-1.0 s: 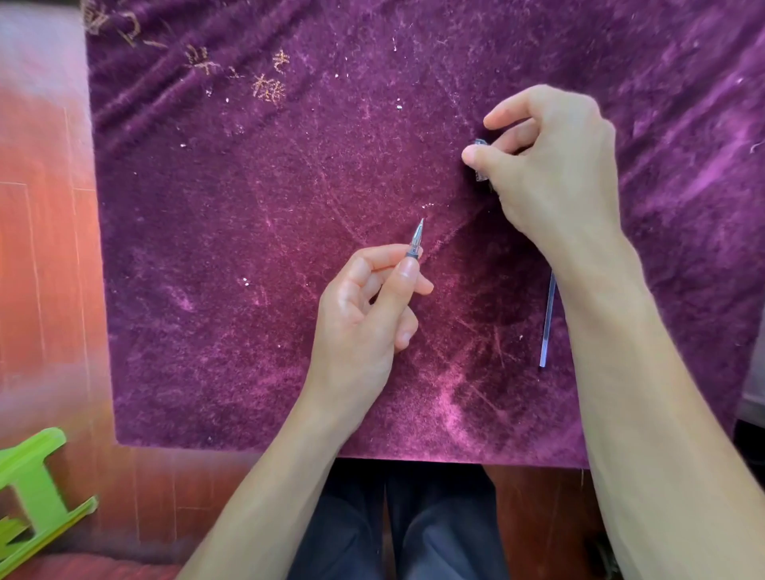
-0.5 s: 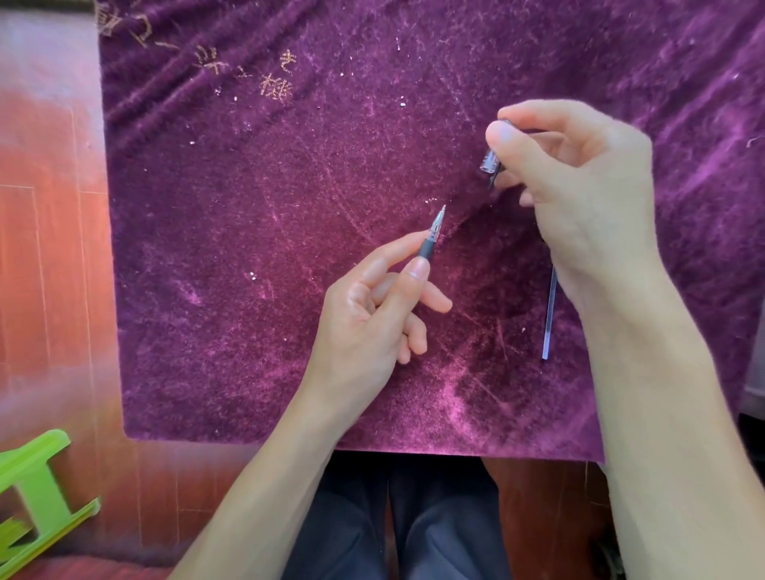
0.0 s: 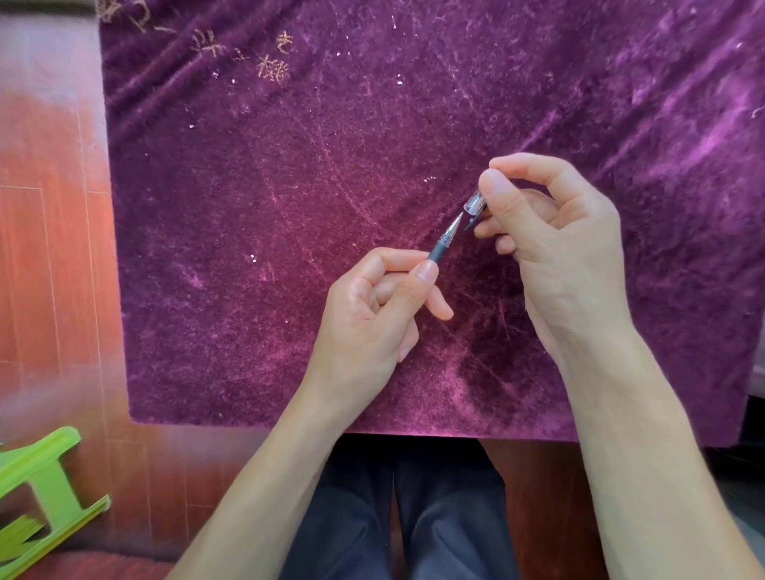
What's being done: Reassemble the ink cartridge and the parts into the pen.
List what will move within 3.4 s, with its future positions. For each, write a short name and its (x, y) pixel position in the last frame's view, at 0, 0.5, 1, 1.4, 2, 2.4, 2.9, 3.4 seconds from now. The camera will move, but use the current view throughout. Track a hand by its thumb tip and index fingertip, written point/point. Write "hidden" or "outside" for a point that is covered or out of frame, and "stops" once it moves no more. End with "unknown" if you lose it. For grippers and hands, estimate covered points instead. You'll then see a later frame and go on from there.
clear pen with black grip: (434, 257) (442, 266) (442, 271) (438, 281) (441, 282) (464, 304) (461, 290) (461, 276)
clear pen cap with black clip: (476, 203) (470, 225) (461, 243) (448, 253) (448, 258) (466, 258) (464, 235) (464, 220)
left hand: (420, 266)/(431, 268) (428, 273)/(440, 276) (428, 274)/(435, 282) (427, 287)/(433, 299) (430, 289)/(434, 302) (469, 302)/(463, 297) (469, 276)/(458, 275) (473, 253)/(457, 251)
right hand: (489, 177)/(493, 170) (482, 204)/(486, 188) (471, 219)/(476, 211) (458, 232)/(463, 225) (459, 237)/(461, 227) (470, 234)/(472, 222) (588, 248)/(585, 244) (607, 259)/(597, 260)

